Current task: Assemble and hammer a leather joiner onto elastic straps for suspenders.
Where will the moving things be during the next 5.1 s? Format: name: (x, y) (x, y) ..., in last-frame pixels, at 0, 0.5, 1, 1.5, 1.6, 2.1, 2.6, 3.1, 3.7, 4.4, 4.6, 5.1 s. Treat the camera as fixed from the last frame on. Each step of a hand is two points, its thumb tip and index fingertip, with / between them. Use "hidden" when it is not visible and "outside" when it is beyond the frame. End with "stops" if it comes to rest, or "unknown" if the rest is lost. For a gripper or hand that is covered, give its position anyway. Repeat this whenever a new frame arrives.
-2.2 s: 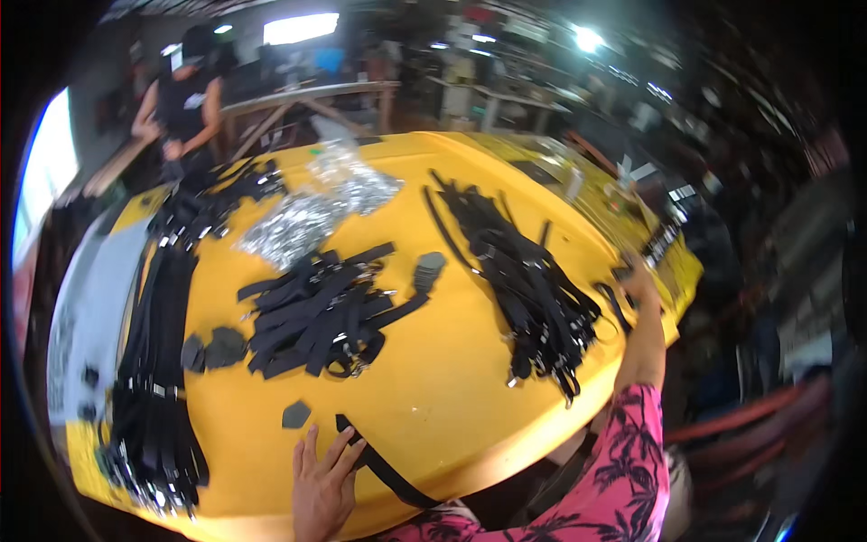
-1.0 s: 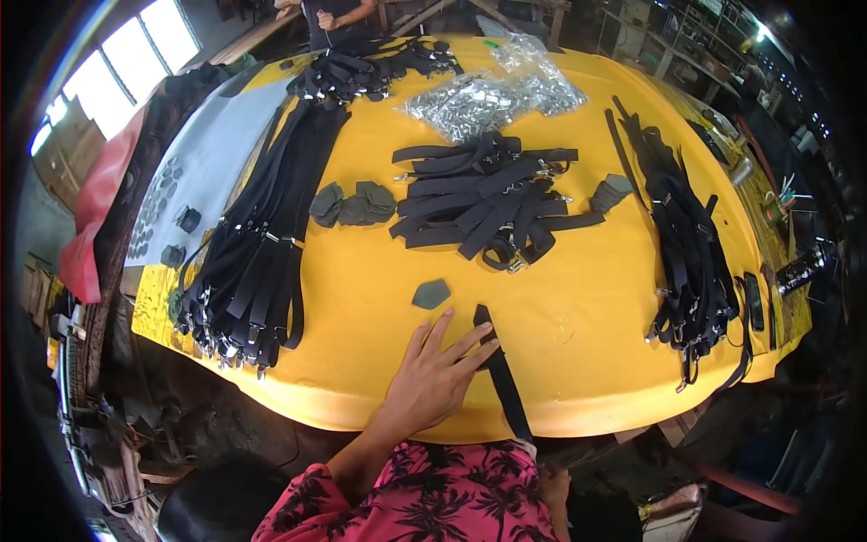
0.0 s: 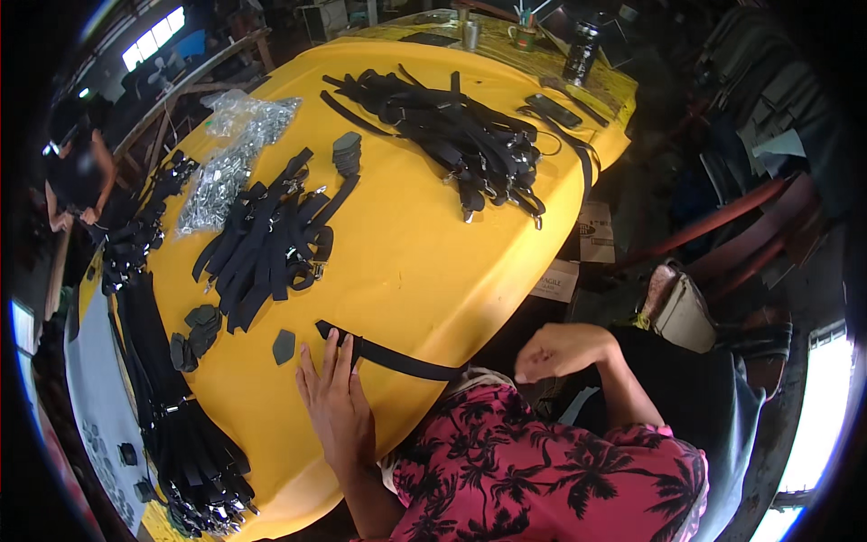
bundle of black suspenders with metal clips: (447, 133) (447, 133) (436, 125) (406, 112) stops
dark pentagonal leather joiner: (284, 347) (284, 347) (284, 347) (284, 347) (284, 347) (284, 347) (284, 347) (284, 347) (284, 347) (287, 355) (296, 350) (258, 325)
right hand: (521, 381)/(517, 376) (409, 287)/(403, 266) (471, 196)/(501, 133) (421, 167)/(444, 115) (418, 161)/(442, 109) (525, 189)/(536, 178) (383, 279)/(384, 261) (355, 332)/(343, 322) (367, 365)/(348, 329) (302, 359)/(275, 352) (310, 348)/(286, 350) (283, 303)/(259, 297)

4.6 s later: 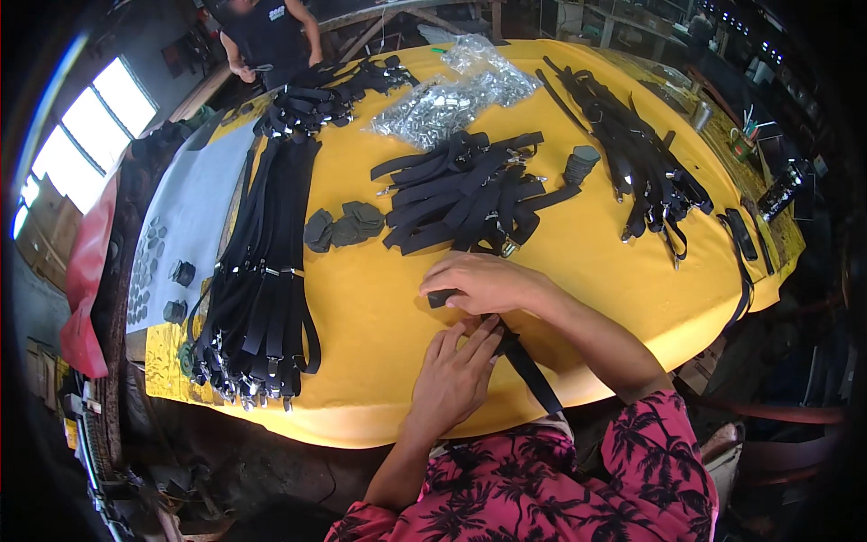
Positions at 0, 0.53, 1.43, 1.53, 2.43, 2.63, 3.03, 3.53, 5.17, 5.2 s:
dark pentagonal leather joiner: (442, 298) (453, 262) (477, 325) stops
long black elastic strap with pointed end: (518, 356) (512, 354) (511, 354) (510, 350) (525, 324) (529, 309) (516, 325) (506, 317) (531, 309) (531, 308)
long black elastic strap with pointed end: hidden hidden hidden hidden (444, 301) (455, 322) (460, 346) (452, 362) (301, 370) (299, 371)
left hand: (488, 361)/(495, 330) (489, 366)/(496, 336) (486, 369)/(496, 337) (487, 368)/(497, 336) (459, 314)/(440, 291) (472, 331)/(451, 311) (477, 350)/(455, 332) (465, 364)/(448, 340) (294, 380)/(309, 344) (290, 385)/(306, 347)
right hand: (448, 303)/(423, 290) (469, 254)/(439, 232) (517, 358)/(519, 319) (515, 360)/(520, 321) (521, 329)/(523, 319) (529, 321)/(526, 311) (508, 329)/(512, 312) (498, 324)/(500, 302) (523, 319)/(523, 301) (523, 318)/(523, 299)

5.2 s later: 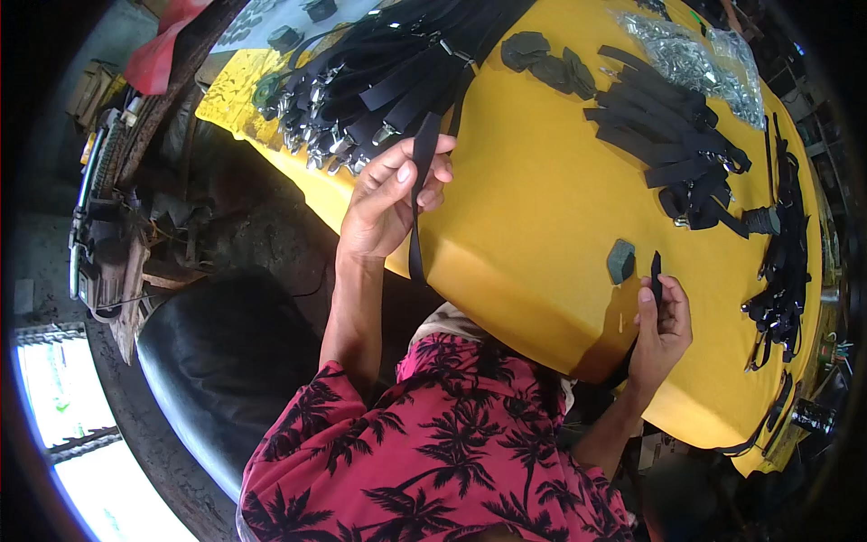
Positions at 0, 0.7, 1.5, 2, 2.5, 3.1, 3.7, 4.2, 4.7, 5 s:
long black elastic strap with pointed end: (657, 287) (661, 281) (654, 304) (626, 310) (621, 309) (641, 290) (631, 279) (632, 278) (629, 300) (633, 303)
long black elastic strap with pointed end: (423, 159) (231, 325) (545, 235) (554, 249) stops
left hand: (405, 166)/(448, 139) (202, 356)/(198, 323) (551, 244)/(554, 209) (559, 257)/(569, 221) (561, 262)/(571, 228) (554, 261)/(564, 226) (558, 263)/(568, 229) (554, 261)/(571, 228) stops
right hand: (645, 289)/(656, 274) (650, 287)/(663, 271) (643, 300)/(662, 288) (617, 300)/(632, 286) (612, 301)/(627, 287) (630, 288)/(646, 274) (622, 277)/(636, 263) (621, 277)/(635, 264) (613, 300)/(631, 288) (619, 304)/(638, 290)

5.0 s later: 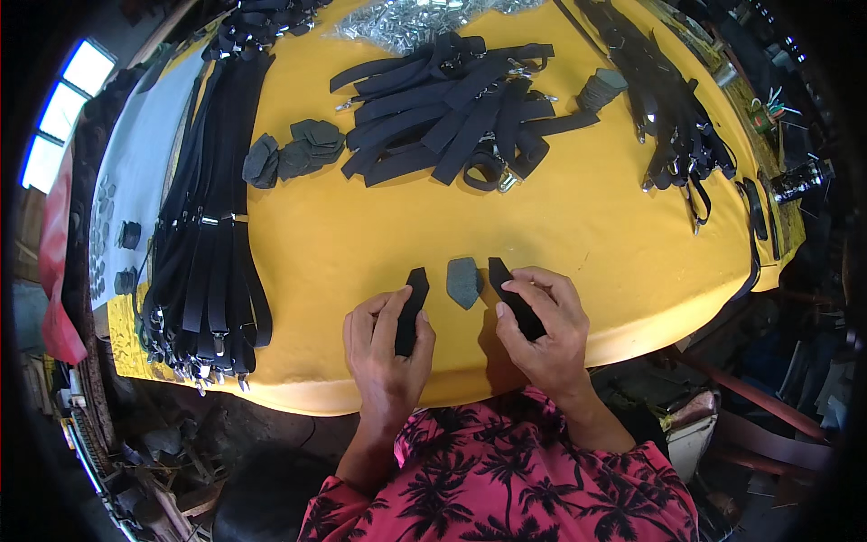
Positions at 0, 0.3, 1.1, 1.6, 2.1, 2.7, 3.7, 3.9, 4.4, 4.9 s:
long black elastic strap with pointed end: (515, 298) (501, 302) (493, 308) (488, 309) (487, 308) (486, 307) (485, 305) (486, 305) (490, 314) (489, 313)
long black elastic strap with pointed end: (410, 312) (424, 314) (438, 313) (437, 315) stops
left hand: (412, 319)/(406, 291) (423, 328)/(426, 303) (446, 334)/(450, 306) (449, 338)/(450, 307) (450, 338)/(452, 309) stops
right hand: (503, 308)/(509, 285) (496, 317)/(499, 292) (488, 327)/(488, 303) (487, 329)/(485, 303) (487, 330)/(484, 303) (489, 329)/(483, 302) (490, 330)/(483, 301) (491, 330)/(483, 301) stops

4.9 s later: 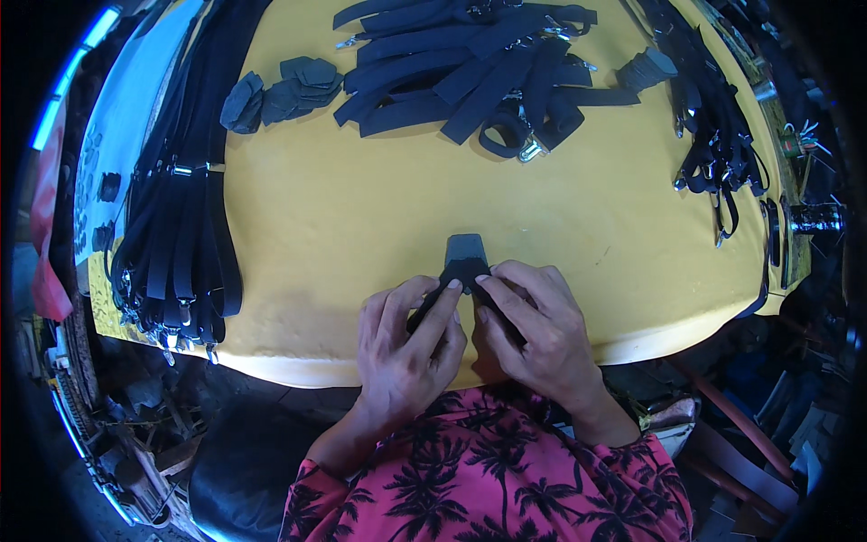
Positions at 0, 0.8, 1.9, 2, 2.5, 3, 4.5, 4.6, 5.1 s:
long black elastic strap with pointed end: (490, 298) (483, 290) (504, 307) (503, 306) (496, 305) (503, 306) (509, 311) (507, 311) (505, 306)
long black elastic strap with pointed end: (431, 298) (433, 295) (435, 298) (437, 298) (439, 266) (445, 262) (449, 270) stops
short black elastic strap with metal clip: hidden hidden hidden hidden hidden hidden (450, 185) (450, 189) (463, 134)
pile of short black straps with clips: (458, 72) (458, 72) (458, 72) (458, 72) (458, 72) (458, 72) (458, 72) (458, 72) (469, 42)
left hand: (441, 315)/(454, 283) (437, 313)/(463, 272) (411, 291)/(464, 262) (410, 290)/(463, 263) (428, 303)/(456, 264) (438, 301)/(456, 259) (447, 308)/(463, 262) (448, 308)/(463, 259) (440, 309)/(461, 263)
right hand: (489, 315)/(486, 277) (487, 313)/(487, 276) (484, 261)/(486, 205) (478, 260)/(479, 201) (556, 199)/(564, 151) (671, 127)/(668, 108) (473, 230)/(451, 200) (482, 236)/(455, 206) (453, 145)/(439, 129)

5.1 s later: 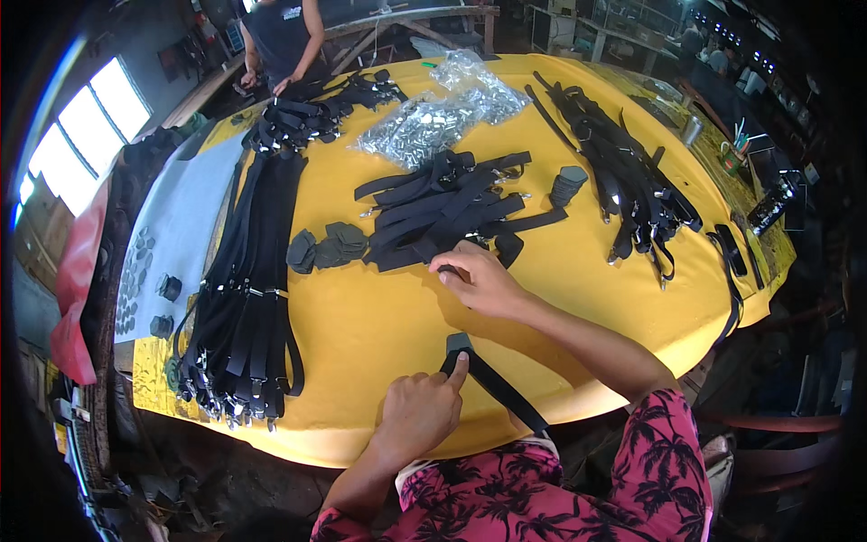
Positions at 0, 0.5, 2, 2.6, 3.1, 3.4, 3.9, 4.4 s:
short black elastic strap with metal clip: (448, 271) hidden (450, 293) stops
pile of short black straps with clips: (442, 206) (432, 176) (430, 190) stops
right hand: (443, 280)/(432, 270) (432, 226)/(422, 220) (449, 330)/(438, 306) stops

